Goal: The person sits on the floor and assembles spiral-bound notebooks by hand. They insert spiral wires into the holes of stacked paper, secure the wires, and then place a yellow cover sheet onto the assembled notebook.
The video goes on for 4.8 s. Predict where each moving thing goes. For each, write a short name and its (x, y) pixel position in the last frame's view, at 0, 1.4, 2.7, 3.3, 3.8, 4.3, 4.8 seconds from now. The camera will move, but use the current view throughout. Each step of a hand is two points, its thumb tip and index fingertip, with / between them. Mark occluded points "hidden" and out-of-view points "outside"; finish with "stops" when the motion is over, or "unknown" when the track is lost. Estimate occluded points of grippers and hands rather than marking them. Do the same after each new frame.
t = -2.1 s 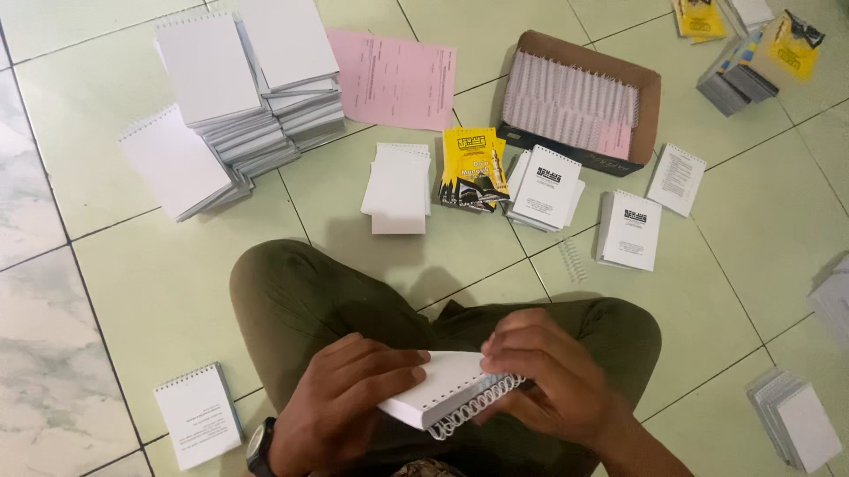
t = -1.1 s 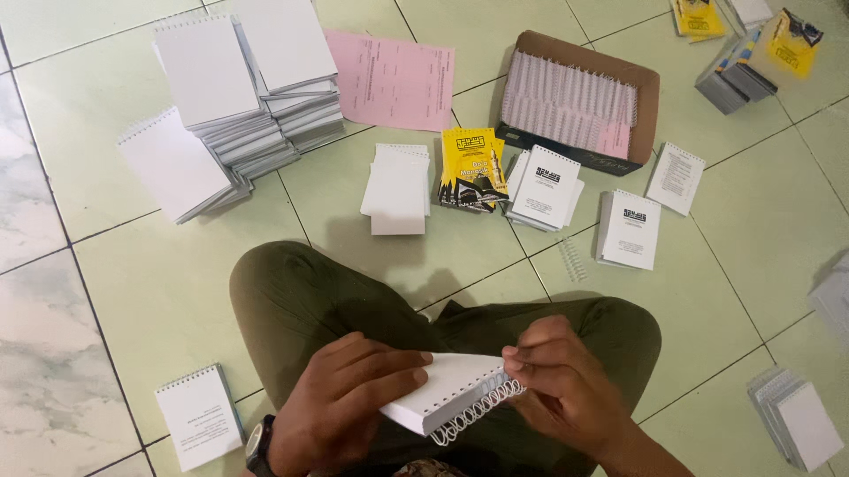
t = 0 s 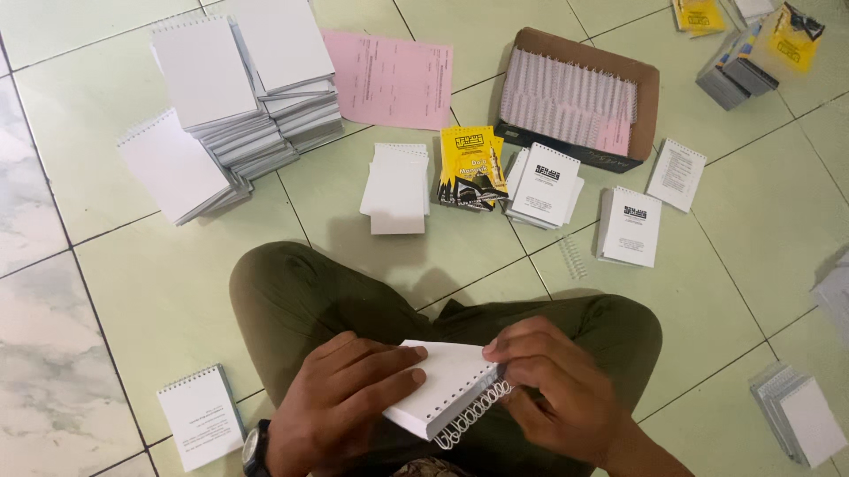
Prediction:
white spiral-bound notebook: (444, 384) (444, 378) (447, 365) (448, 363) (444, 367) (435, 371) (426, 370)
left hand: (387, 412)/(417, 375) (399, 427)/(432, 370) (413, 387)/(437, 357) (429, 376)/(437, 358) (425, 377)/(426, 365) (415, 377)/(420, 358) (406, 370)/(407, 353)
right hand: (500, 379)/(511, 385) (485, 413)/(483, 398) (471, 387)/(468, 356) (447, 372)/(448, 343) (455, 364)/(460, 349) (459, 371)/(456, 348) (448, 367)/(465, 348)

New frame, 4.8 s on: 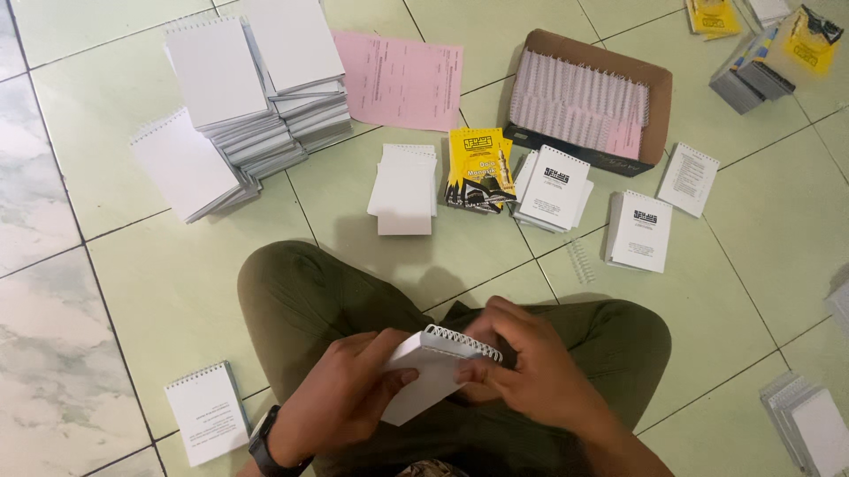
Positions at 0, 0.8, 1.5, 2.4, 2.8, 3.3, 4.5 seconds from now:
white spiral-bound notebook: (431, 372) (386, 345) (186, 168) (179, 150) stops
stack of punched pages with printed title page: (554, 187) (554, 187) (554, 187) (554, 187) (554, 187) (554, 187) (511, 236)
left hand: (411, 372)/(412, 355) (370, 341)/(369, 313) (166, 173)/(179, 173) (79, 87)/(148, 108) (55, 103)/(121, 104) (60, 163)/(68, 174) (512, 250)/(504, 210)
right hand: (453, 370)/(470, 351) (420, 344)/(431, 275) (440, 292)/(444, 278) (198, 207)/(218, 224) (221, 223)/(235, 217) (541, 228)/(539, 224) (517, 255)/(532, 238)

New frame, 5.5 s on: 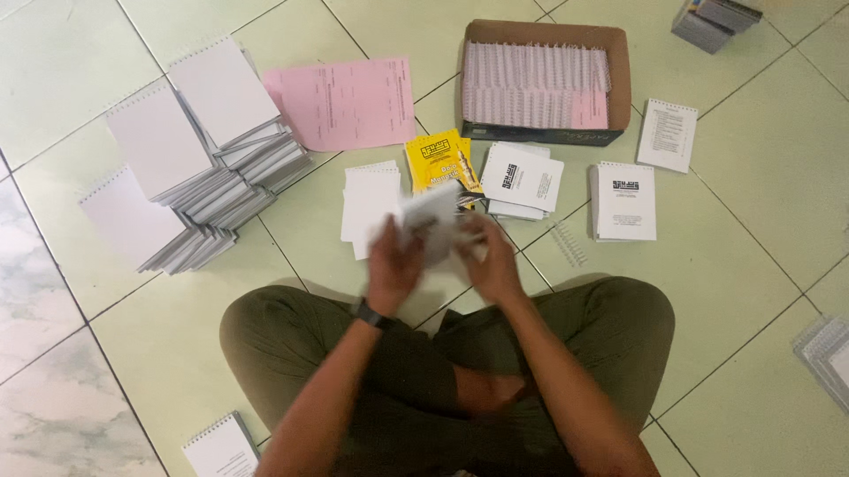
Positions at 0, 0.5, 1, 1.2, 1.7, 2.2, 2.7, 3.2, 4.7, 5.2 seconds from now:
stack of punched pages with printed title page: (430, 220) (346, 200) (360, 214) (333, 203) (301, 190) (319, 199) (406, 241) (456, 245) (427, 224) (427, 227)
yellow front cover sheet: (439, 162) (442, 166) (379, 199) (345, 196) (313, 186) (329, 193) hidden hidden hidden hidden
back cover sheet, white on one side and colored on the other: (370, 201) hidden hidden hidden (380, 215) (447, 234) (406, 240) (457, 250) (428, 224) (428, 227)
white spiral wire: (569, 244) (569, 244) (569, 244) (569, 244) (569, 244) (569, 244) (569, 244) (569, 244) (539, 240) (531, 244)
left hand: (423, 235)/(404, 213) (346, 198)/(334, 187) (335, 184)/(350, 194) (325, 188)/(318, 181) (285, 186)/(275, 176) (303, 188)/(277, 177) (392, 222)/(387, 205) (435, 252)/(427, 237) (418, 229)/(418, 227) (420, 231)/(420, 226)
right hand: (458, 241)/(467, 221) (466, 190)/(476, 190) (398, 222)/(414, 203) (409, 231)/(412, 212) (392, 234)/(380, 233) (470, 257)/(464, 254) (412, 283)/(434, 233) (465, 256)/(468, 237) (549, 253)/(545, 237) (537, 250)/(540, 241)

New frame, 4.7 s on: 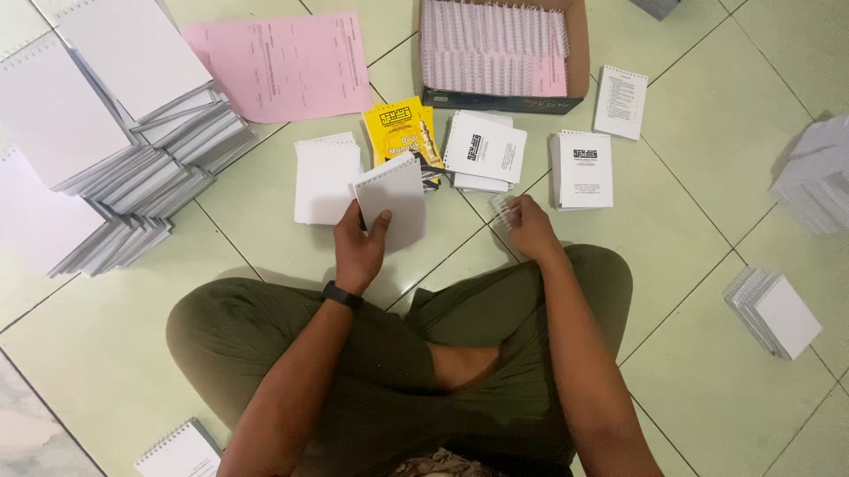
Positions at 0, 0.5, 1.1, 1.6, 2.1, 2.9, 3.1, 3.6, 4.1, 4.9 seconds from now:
white spiral wire: (504, 212) (497, 217) (493, 219) (492, 221) (465, 232) (475, 207) (456, 230) (451, 240) (490, 222) (441, 220)
right hand: (515, 225)/(510, 209) (503, 223)/(506, 213) (500, 219)/(504, 212) (502, 227)/(499, 217) (490, 224)/(496, 216) (477, 226)/(478, 209) (461, 240)/(484, 210) (437, 251)/(463, 232) (480, 238)/(501, 189) (452, 233)/(454, 220)

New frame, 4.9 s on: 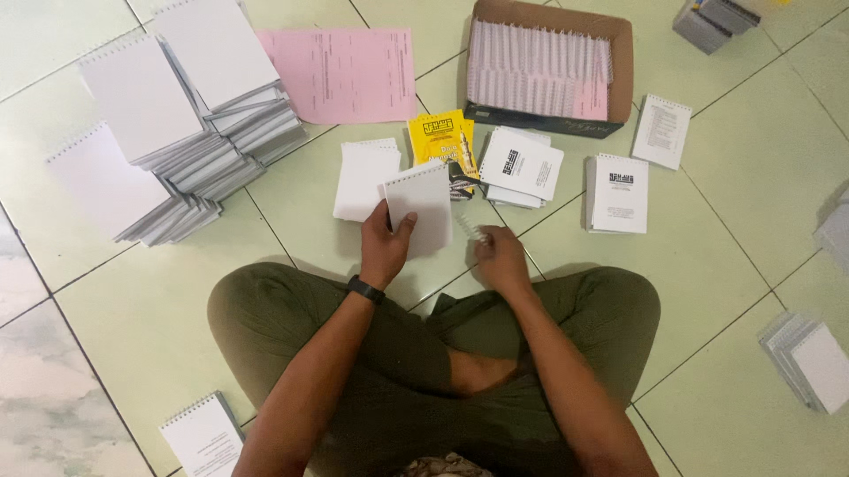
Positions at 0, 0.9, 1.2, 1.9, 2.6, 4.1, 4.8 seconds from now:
stack of punched pages with printed title page: (419, 208) (451, 261) (454, 262) (462, 275) (459, 280) (450, 281) (448, 276)
back cover sheet, white on one side and colored on the other: (419, 208) (451, 261) (454, 262) (462, 275) (459, 280) (450, 281) (448, 276)
white spiral wire: (471, 229) (463, 211) (470, 215) (491, 237) (493, 248) (483, 238) (482, 238)
left hand: (412, 211)/(411, 204) (450, 251)/(455, 245) (454, 252)/(461, 245) (458, 265)/(469, 247) (457, 269)/(470, 248) (453, 267)/(464, 239) (452, 262)/(462, 237)
right hand: (481, 242)/(484, 231) (473, 227)/(469, 190) (476, 228)/(475, 187) (477, 239)/(475, 212) (465, 237)/(468, 229) (472, 243)/(484, 247) (475, 250)/(490, 253)

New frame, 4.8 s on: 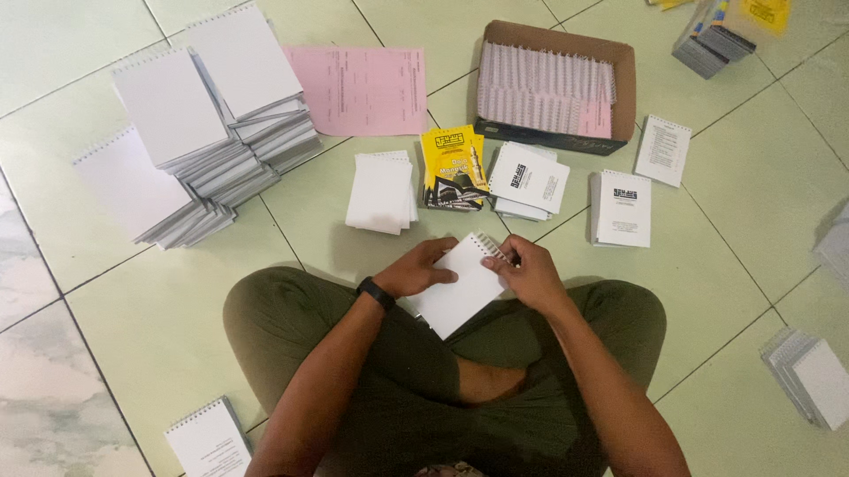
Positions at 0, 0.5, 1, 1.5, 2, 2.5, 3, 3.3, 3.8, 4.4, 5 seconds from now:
stack of punched pages with printed title page: (458, 286) (458, 282) (458, 276) (458, 274) (459, 275) (459, 279) (459, 278) (460, 279) (459, 284) (438, 297) (427, 338)
back cover sheet, white on one side and colored on the other: (458, 286) (458, 282) (458, 276) (458, 274) (459, 275) (459, 279) (459, 278) (460, 279) (459, 284) (438, 295) (427, 338)
white spiral wire: (492, 249) (491, 244) (486, 239) (486, 235) (488, 237) (487, 241) (489, 238) (487, 238) (487, 244) (476, 326) (486, 385)
left hand: (462, 272)/(471, 248) (459, 268)/(467, 243) (459, 265)/(468, 240) (453, 261)/(462, 236) (458, 264)/(467, 239) (460, 267)/(469, 247) (460, 265)/(467, 246) (462, 267)/(470, 247) (461, 270)/(469, 250) (431, 309)/(450, 297) (429, 361)/(431, 360)
right hand: (485, 261)/(499, 264) (488, 254)/(502, 263) (493, 252)/(505, 254) (499, 251)/(506, 253) (496, 255)/(507, 255) (493, 254)/(502, 252) (489, 248)/(498, 245) (484, 250)/(496, 246) (478, 247)/(488, 244) (472, 330)/(479, 293) (502, 367)/(516, 338)

